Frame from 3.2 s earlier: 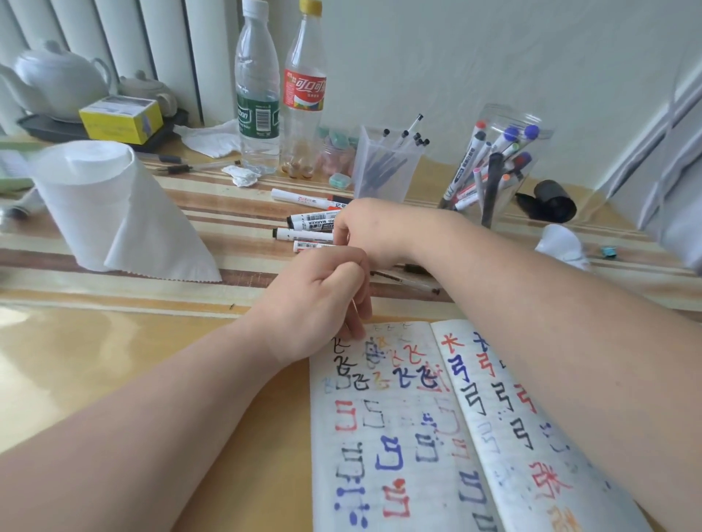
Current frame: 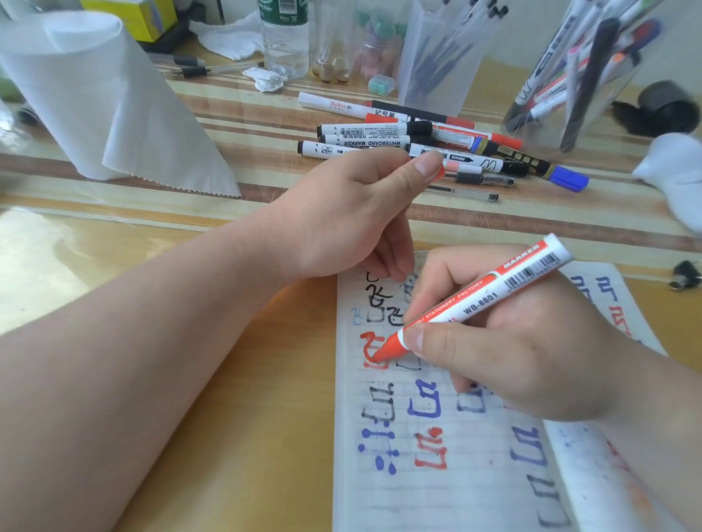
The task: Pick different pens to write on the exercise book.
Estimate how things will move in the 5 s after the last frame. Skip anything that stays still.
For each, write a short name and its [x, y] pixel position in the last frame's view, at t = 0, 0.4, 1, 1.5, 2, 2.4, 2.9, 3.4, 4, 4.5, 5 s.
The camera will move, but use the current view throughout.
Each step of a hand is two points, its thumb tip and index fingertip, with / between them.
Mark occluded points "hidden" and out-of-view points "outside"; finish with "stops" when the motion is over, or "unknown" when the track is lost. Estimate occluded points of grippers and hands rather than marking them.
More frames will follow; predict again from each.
red and white marker: hidden hidden hidden [627, 187] [632, 183] [566, 184] [554, 177] [564, 128] outside outside outside
red marker cap: [438, 173] [442, 172] [441, 174] [440, 178] [445, 218] [464, 209] [457, 202] [477, 193] outside hidden hidden
left hand: [441, 153]/[410, 213] [443, 156]/[403, 214] [443, 155]/[434, 224] [434, 193]/[422, 215] [439, 240]/[433, 219] [466, 210]/[452, 226] [466, 208]/[459, 211] [483, 224]/[492, 181] [445, 209]/[456, 215] [445, 209]/[447, 215] [428, 204]/[435, 210]

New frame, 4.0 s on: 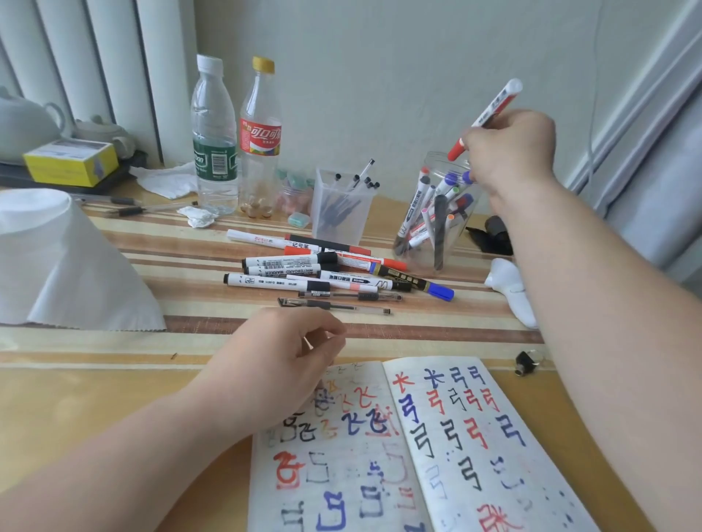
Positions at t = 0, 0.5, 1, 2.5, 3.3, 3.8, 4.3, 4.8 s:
red and white marker: [487, 116] [434, 176] stops
white marker with bold black lettering: [276, 283] [276, 283] [268, 279] [389, 391] [385, 401] [389, 388] [385, 392] [450, 322]
black marker cap: [318, 286] [318, 286] hidden hidden hidden [334, 333] [337, 340] [336, 347]
left hand: [339, 334]/[347, 341] [340, 334]/[344, 337] [329, 329]/[335, 333] [342, 318]/[319, 361] [317, 336]/[316, 362] [338, 344]/[330, 351] [339, 353]/[333, 355] [340, 361]/[342, 351]
right hand: [474, 143]/[464, 146] [369, 206]/[368, 206] [289, 281]/[271, 262] [346, 428]/[343, 416] [319, 443]/[339, 452] [342, 430]/[352, 425] [323, 432]/[347, 445] [402, 341]/[407, 341]

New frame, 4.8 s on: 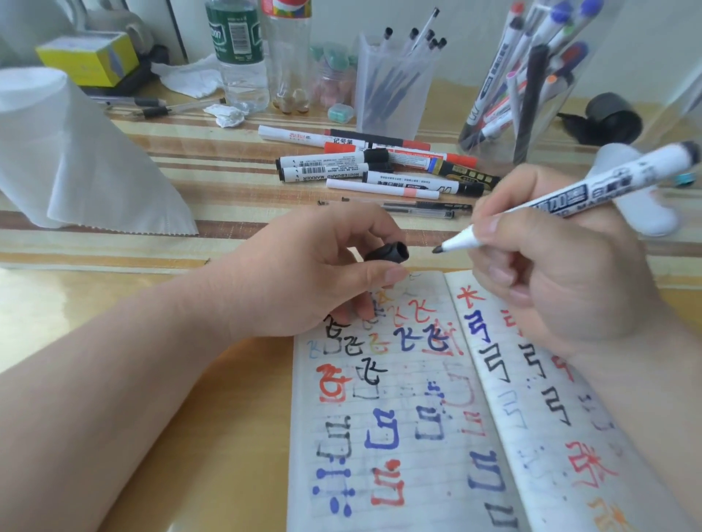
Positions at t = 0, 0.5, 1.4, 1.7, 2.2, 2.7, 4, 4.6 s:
white marker with bold black lettering: [570, 199] [528, 211] [485, 222] [485, 216] [474, 203] [458, 212] outside outside
black marker cap: [387, 255] [392, 258] [382, 225] [381, 228] [379, 233] [377, 237] hidden hidden
white marker with barcode and fine print: [331, 161] [331, 161] [331, 161] [331, 161] [331, 161] [331, 161] [331, 161] [311, 162]
black marker cap: [376, 157] [376, 157] [376, 157] [376, 157] [376, 157] [376, 157] [376, 157] [395, 170]
left hand: [392, 268]/[396, 256] [405, 274]/[404, 256] [384, 212]/[397, 232] [387, 206]/[388, 231] [386, 216]/[395, 226] [375, 170]/[392, 204] [392, 191]/[383, 226] [373, 208]/[367, 251]
right hand: [480, 237]/[488, 237] [442, 239]/[450, 243] [451, 222]/[434, 213] [451, 212]/[436, 225] [428, 218]/[424, 210] [436, 226]/[425, 216] outside [324, 163]/[310, 147]

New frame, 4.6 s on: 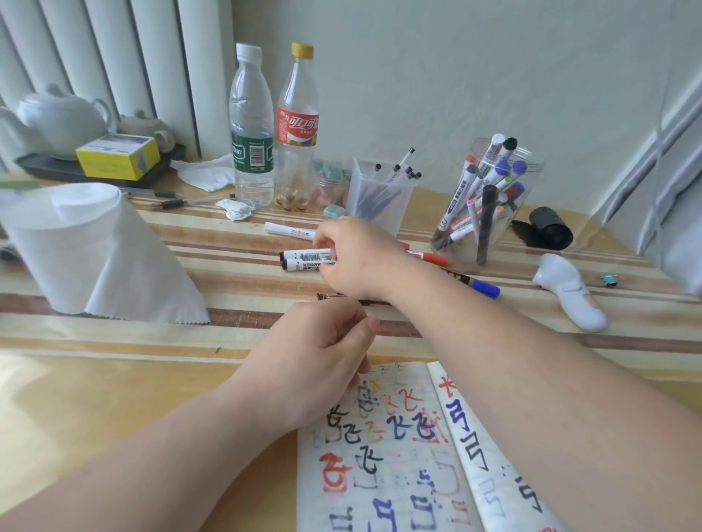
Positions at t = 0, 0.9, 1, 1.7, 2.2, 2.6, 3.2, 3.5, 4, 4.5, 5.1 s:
white marker with barcode and fine print: [313, 260] [468, 251] [467, 294] [477, 328] [533, 306] [479, 389] [474, 391] [464, 397] [468, 403] [469, 387] [464, 392]
black marker cap: [384, 271] [419, 305] [411, 335] [384, 339] [361, 321] hidden hidden hidden hidden hidden [382, 358]
left hand: [370, 312]/[364, 348] [390, 327]/[367, 337] [402, 345]/[383, 331] [417, 335]/[397, 364] [394, 324]/[357, 344] [406, 346]/[388, 386] [415, 350]/[401, 393] [415, 352]/[396, 392] [417, 354]/[411, 381] [409, 354]/[409, 374] [394, 353]/[394, 378]
right hand: [323, 260]/[311, 247] [463, 232]/[468, 250] [467, 275]/[471, 292] [435, 330]/[423, 329] [492, 283]/[500, 307] [431, 425]/[426, 413] [423, 419]/[419, 414] [418, 428]/[410, 420] [418, 438]/[416, 440] [422, 418]/[420, 418] [421, 424]/[417, 425]

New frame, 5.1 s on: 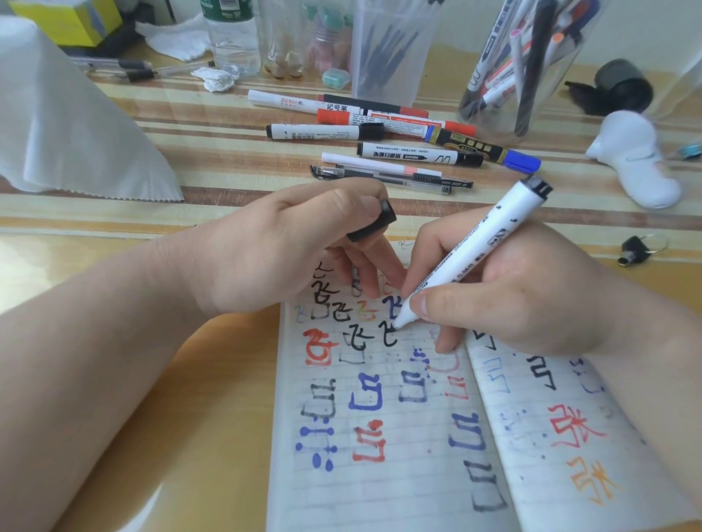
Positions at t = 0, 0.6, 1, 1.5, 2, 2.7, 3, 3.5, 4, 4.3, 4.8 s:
white marker with barcode and fine print: [474, 252] [566, 164] [522, 179] [492, 172] [475, 173] [472, 149] [509, 59] outside outside outside outside
black marker cap: [373, 222] [384, 209] [396, 211] [387, 197] [372, 200] [405, 199] [442, 146] outside hidden hidden hidden
clear round plastic jar of markers: [526, 55] [526, 55] [526, 55] [526, 55] [526, 55] [526, 55] [526, 55] [526, 55] [530, 50] [545, 37] [432, 96]
left hand: [385, 208]/[386, 243] [397, 220]/[376, 213] [407, 220]/[407, 226] [401, 206]/[403, 204] [400, 203]/[387, 229] [412, 216]/[384, 230] [415, 219]/[402, 192] [400, 230]/[400, 212] [400, 229]/[399, 215] [400, 227]/[399, 213] [416, 198]/[379, 88]
right hand: [419, 297]/[413, 297] [476, 181]/[489, 179] [436, 210]/[445, 201] [478, 164]/[454, 193] [454, 170]/[450, 194] [483, 144]/[466, 144] [511, 38]/outside outside outside outside outside

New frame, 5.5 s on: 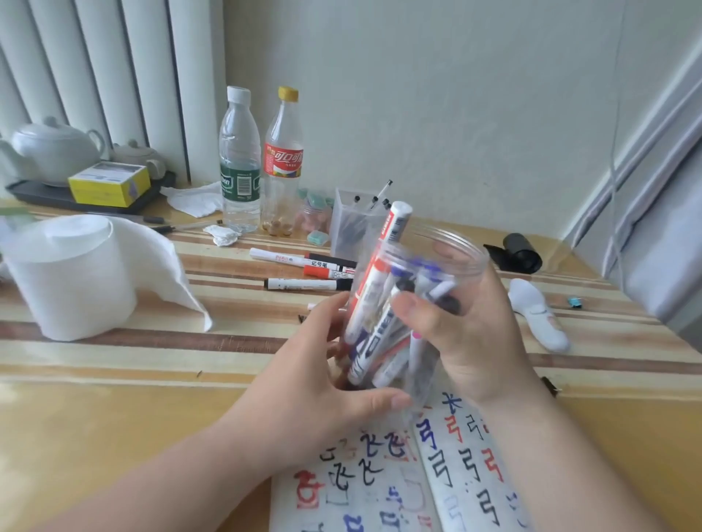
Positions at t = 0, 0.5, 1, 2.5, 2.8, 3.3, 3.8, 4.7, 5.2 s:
red and white marker: [377, 269] [398, 231] hidden hidden hidden hidden hidden hidden hidden
clear round plastic jar of markers: [408, 313] [423, 302] [409, 323] [408, 309] [394, 308] [398, 317] [385, 318] [380, 321] [389, 312]
left hand: [415, 413]/[375, 298] [415, 417]/[351, 269] [388, 397]/[379, 290] [384, 368]/[320, 246] [363, 336]/[312, 239] [364, 367]/[317, 256] [326, 290]/[330, 280] [355, 348]/[318, 259] [287, 262]/[349, 292]
right hand: [381, 305]/[399, 256] [384, 309]/[410, 262] [407, 303]/[395, 256] [459, 280]/[460, 245] [456, 306]/[458, 256] [455, 302]/[450, 254] [447, 314]/[444, 255] [438, 283]/[407, 276] [452, 266]/[418, 276]

